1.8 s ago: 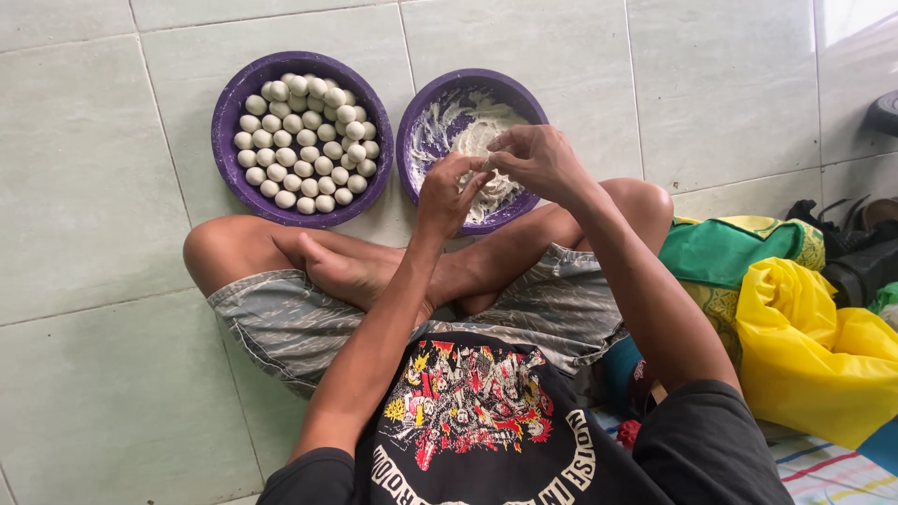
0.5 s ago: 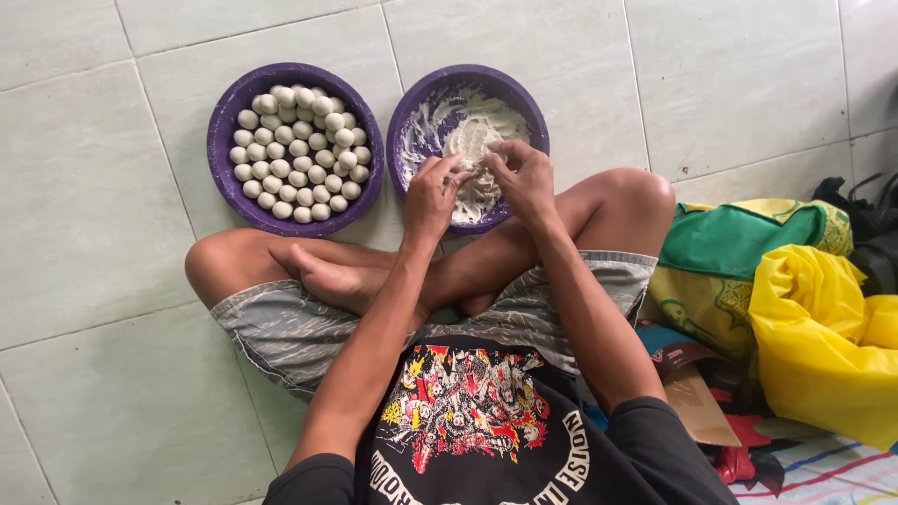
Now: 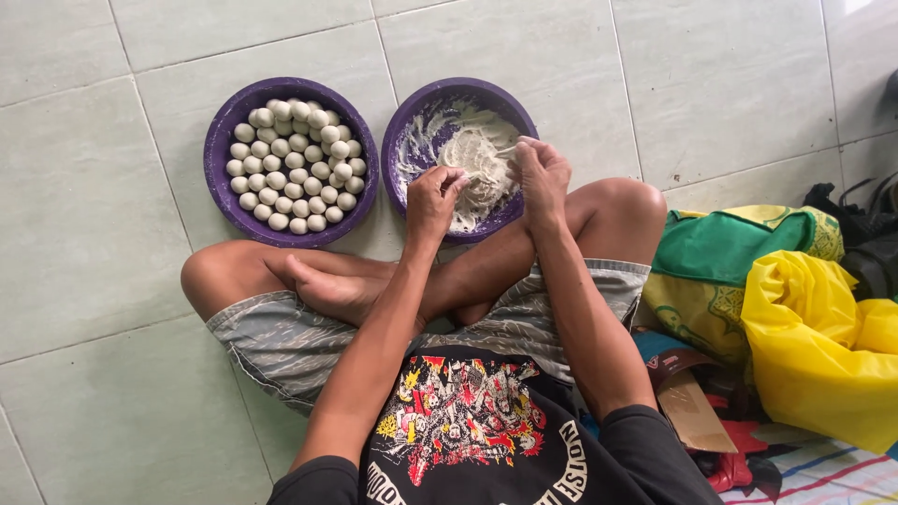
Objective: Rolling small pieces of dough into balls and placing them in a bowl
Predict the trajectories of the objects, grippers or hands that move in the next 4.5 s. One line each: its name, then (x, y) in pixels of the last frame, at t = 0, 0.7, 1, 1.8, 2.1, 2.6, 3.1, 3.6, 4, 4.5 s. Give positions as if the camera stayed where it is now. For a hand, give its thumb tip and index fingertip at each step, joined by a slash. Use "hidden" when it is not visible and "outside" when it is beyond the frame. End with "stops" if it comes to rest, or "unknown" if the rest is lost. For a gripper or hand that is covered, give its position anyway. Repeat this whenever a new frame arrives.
small white dough ball: (462, 177) (472, 165) (463, 175) (419, 186) stops
left hand: (472, 178)/(468, 177) (478, 172)/(478, 158) (470, 174)/(469, 171) (431, 184)/(427, 176) (438, 188)/(435, 180) (435, 189)/(433, 180) stops
right hand: (515, 145)/(514, 140) (478, 155)/(477, 156) (523, 142)/(519, 144) (478, 159)/(493, 152) (476, 186)/(486, 178) (500, 184)/(492, 174) (507, 141)/(489, 146) (489, 156)/(473, 158) (459, 159)/(457, 181) (463, 161)/(450, 153)

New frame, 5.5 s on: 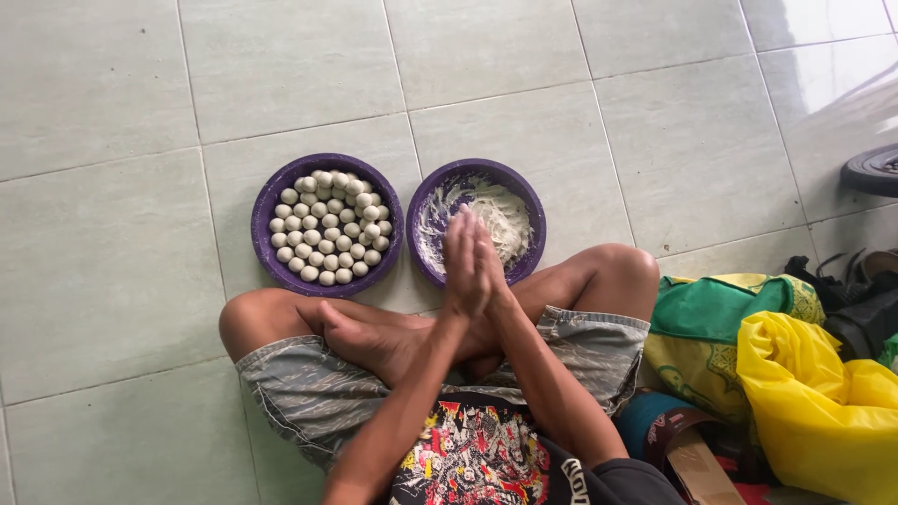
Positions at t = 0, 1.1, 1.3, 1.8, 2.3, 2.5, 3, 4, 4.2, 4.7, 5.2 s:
small white dough ball: hidden (461, 262) (459, 263) (454, 263) (459, 268) (462, 269) (469, 275) (437, 292) (422, 286) (453, 286) hidden
left hand: (479, 243)/(471, 209) (453, 266)/(438, 214) (415, 241)/(404, 194) (441, 260)/(427, 214) (451, 276)/(437, 210) (461, 277)/(442, 216) (446, 275)/(435, 206) (414, 303)/(402, 227) (423, 264)/(388, 213) (436, 285)/(426, 227) (410, 263)/(396, 207)
right hand: (461, 260)/(456, 218) (489, 224)/(470, 186) (458, 249)/(444, 219) (482, 215)/(465, 185) (479, 241)/(475, 201) (479, 257)/(467, 218) (500, 230)/(479, 184) (461, 230)/(444, 188) (455, 257)/(428, 213) (474, 237)/(455, 193) (454, 264)/(429, 225)

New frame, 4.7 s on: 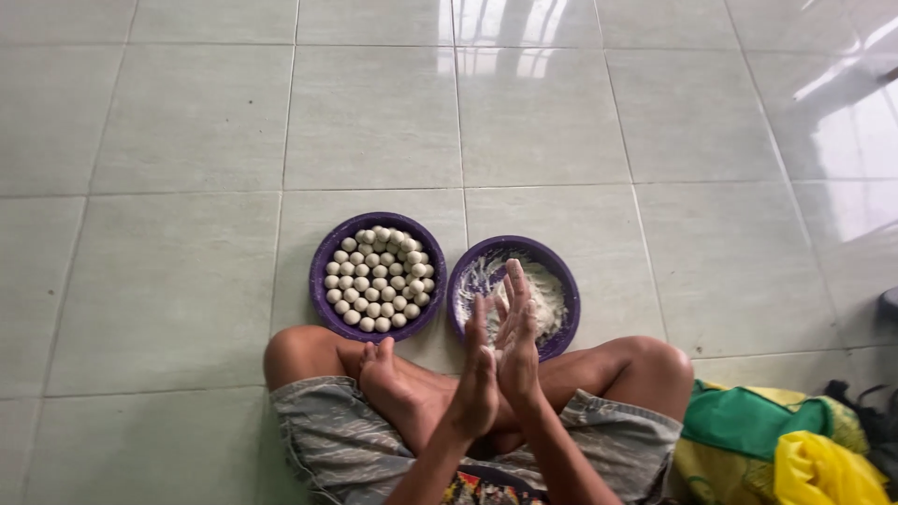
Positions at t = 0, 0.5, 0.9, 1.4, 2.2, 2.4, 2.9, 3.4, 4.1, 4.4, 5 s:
small white dough ball: (495, 353) hidden hidden hidden (487, 353) (476, 339) (486, 342) (468, 346) (462, 351) (454, 357) (433, 346)
left hand: (483, 349)/(476, 295) (462, 325)/(453, 272) (461, 322)/(461, 266) (479, 345)/(471, 288) (469, 353)/(469, 283) (457, 332)/(454, 269) (456, 317)/(460, 263) (452, 334)/(451, 270) (429, 327)/(435, 265) (418, 326)/(424, 266) (400, 297)/(404, 254)
right hand: (524, 311)/(508, 268) (500, 332)/(478, 293) (533, 303)/(519, 261) (522, 311)/(506, 269) (522, 302)/(504, 260) (522, 317)/(494, 269) (516, 302)/(491, 261) (504, 322)/(482, 276) (490, 318)/(469, 286) (472, 330)/(453, 299) (453, 318)/(422, 311)

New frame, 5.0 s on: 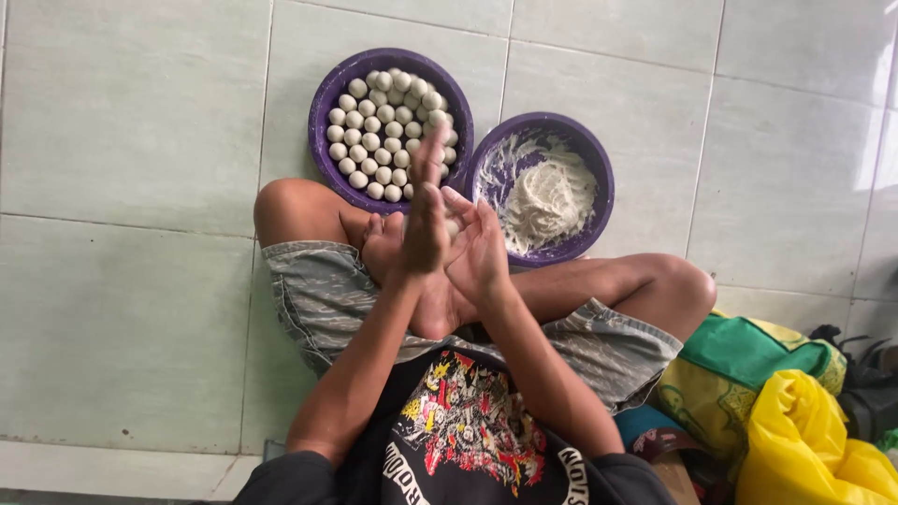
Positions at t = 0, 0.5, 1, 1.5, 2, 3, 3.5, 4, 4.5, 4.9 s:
small white dough ball: (450, 229) (438, 172) (438, 169) hidden hidden hidden hidden hidden hidden hidden
small white dough ball: hidden hidden hidden hidden hidden (545, 212) (530, 208) (517, 206) (516, 196) (515, 195)
left hand: (432, 169)/(439, 111) (425, 147)/(420, 149) (434, 166)/(432, 168) (445, 175)/(439, 176) (450, 179)/(445, 171) (460, 191)/(449, 174) (519, 210)/(514, 176) (518, 212)/(514, 202) (516, 201)/(513, 188) (511, 201)/(501, 201)
right hand: (479, 202)/(444, 188) (427, 190)/(437, 160) (453, 191)/(462, 167) (521, 203)/(524, 185) (543, 213)/(551, 196) (541, 206)/(549, 197) (546, 198)/(540, 190) (529, 200)/(523, 193) (532, 189)/(527, 197) (533, 185)/(525, 188)

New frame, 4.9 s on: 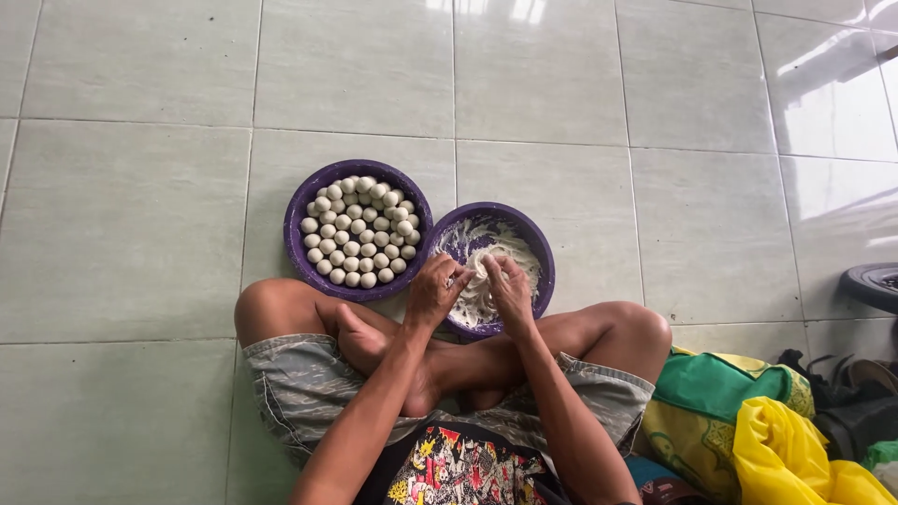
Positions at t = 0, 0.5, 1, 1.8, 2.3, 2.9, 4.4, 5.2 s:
small white dough ball: (474, 267) (481, 275) (471, 280) (459, 267) (444, 268) (492, 270) (484, 314) hidden
left hand: (473, 272)/(465, 273) (486, 294)/(486, 267) (483, 291)/(480, 269) (466, 269)/(463, 264) (458, 261)/(453, 270) (485, 270)/(472, 236) (454, 304)/(449, 244) (463, 308)/(432, 234)
right hand: (487, 257)/(482, 259) (480, 263)/(478, 262) (477, 274)/(475, 274) (506, 266)/(504, 271) (490, 286)/(492, 280) (511, 249)/(489, 235) (520, 258)/(506, 220) (515, 255)/(490, 221)

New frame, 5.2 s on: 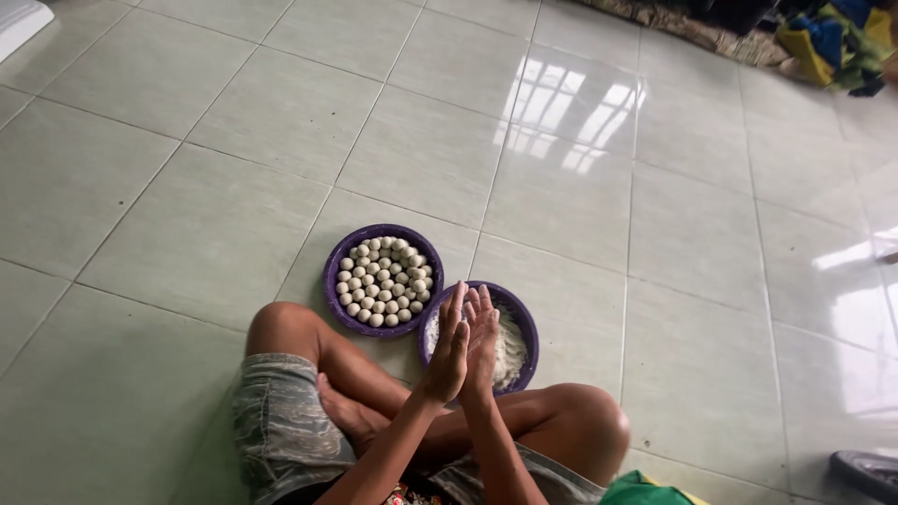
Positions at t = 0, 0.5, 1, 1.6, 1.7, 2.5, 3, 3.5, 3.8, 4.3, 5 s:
left hand: (438, 320)/(433, 269) (456, 307)/(452, 261) (476, 298)/(470, 260) (478, 300)/(483, 263) (480, 304)/(486, 268) (482, 326)/(482, 294) (479, 327)/(481, 293) (473, 313)/(475, 279) (473, 331)/(476, 296) (455, 308)/(460, 276) (452, 322)/(457, 287)
right hand: (494, 310)/(484, 284) (497, 308)/(486, 285) (490, 301)/(473, 288) (487, 318)/(467, 304) (489, 323)/(469, 308) (512, 312)/(492, 295) (511, 308)/(491, 291) (496, 313)/(476, 298) (501, 311)/(481, 296) (485, 311)/(469, 296) (481, 303)/(466, 286)

